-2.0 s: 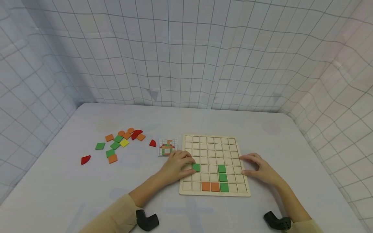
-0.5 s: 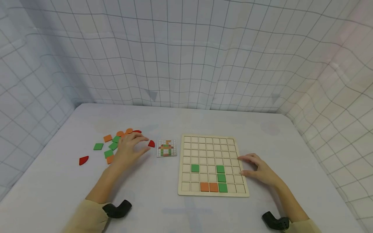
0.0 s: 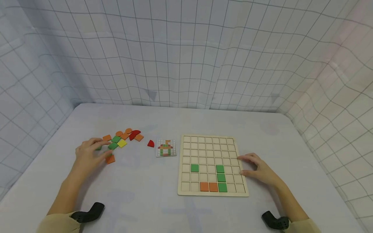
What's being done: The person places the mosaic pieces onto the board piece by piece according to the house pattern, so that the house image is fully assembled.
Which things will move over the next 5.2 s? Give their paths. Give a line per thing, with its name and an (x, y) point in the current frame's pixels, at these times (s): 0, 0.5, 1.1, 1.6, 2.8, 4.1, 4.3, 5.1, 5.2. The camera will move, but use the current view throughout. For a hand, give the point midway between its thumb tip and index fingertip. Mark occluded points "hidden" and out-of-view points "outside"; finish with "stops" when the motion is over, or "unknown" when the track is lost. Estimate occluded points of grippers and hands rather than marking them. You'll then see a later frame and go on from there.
green square tile: (109, 154) (109, 154) (108, 154) (117, 149) (191, 174) (195, 177) stops
left hand: (106, 148) (99, 154) (100, 154) (109, 151) (183, 174) (181, 169) (162, 154) (96, 143) (94, 143)

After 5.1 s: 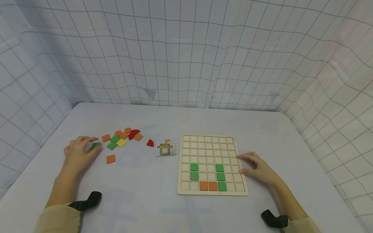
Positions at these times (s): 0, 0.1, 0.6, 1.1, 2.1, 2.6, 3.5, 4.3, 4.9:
green square tile: (97, 146) (97, 146) (97, 146) (100, 142) (176, 167) (193, 184) stops
left hand: (95, 143) (93, 143) (90, 146) (93, 143) (170, 169) (187, 184) (189, 187) (146, 144) (144, 143)

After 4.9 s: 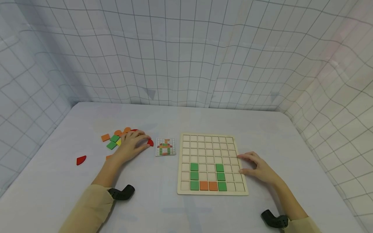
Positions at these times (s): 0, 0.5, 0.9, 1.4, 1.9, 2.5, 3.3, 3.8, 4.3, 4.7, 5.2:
red quarter-circle tile: (150, 142) (152, 139) (180, 144) (212, 152) (226, 158) stops
left hand: (144, 142) (146, 140) (173, 145) (205, 152) (220, 159) (220, 159) (210, 149) (169, 137) (135, 134) (133, 136) (132, 137)

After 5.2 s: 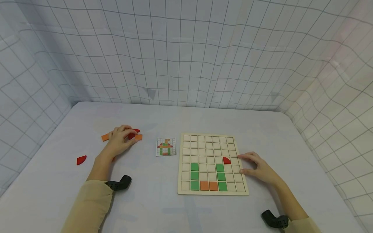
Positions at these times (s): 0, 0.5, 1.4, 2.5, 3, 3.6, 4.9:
orange square tile: (139, 137) (150, 133) (206, 152) (219, 159) stops
left hand: (132, 137) (143, 134) (199, 152) (212, 159) (213, 160) (203, 151) (111, 155)

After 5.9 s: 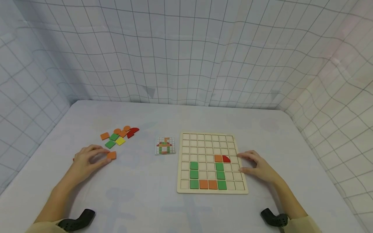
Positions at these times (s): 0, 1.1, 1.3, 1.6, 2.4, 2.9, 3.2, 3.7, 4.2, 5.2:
orange square tile: (112, 155) (185, 153) (196, 154) (206, 156) (211, 158) stops
left hand: (104, 157) (178, 154) (189, 156) (200, 156) (204, 158) (201, 154) (178, 140) (124, 128) (99, 133) (102, 131)

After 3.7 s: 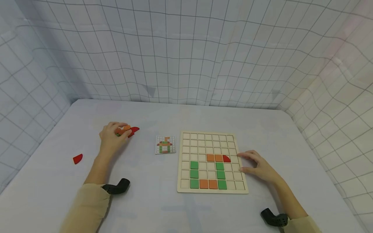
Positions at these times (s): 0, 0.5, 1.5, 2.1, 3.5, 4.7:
orange square tile: (105, 135) (105, 135) (108, 129) (153, 132) (203, 157) (202, 157)
left hand: (124, 128) (99, 132) (102, 130) (146, 134) (196, 157) (180, 143)

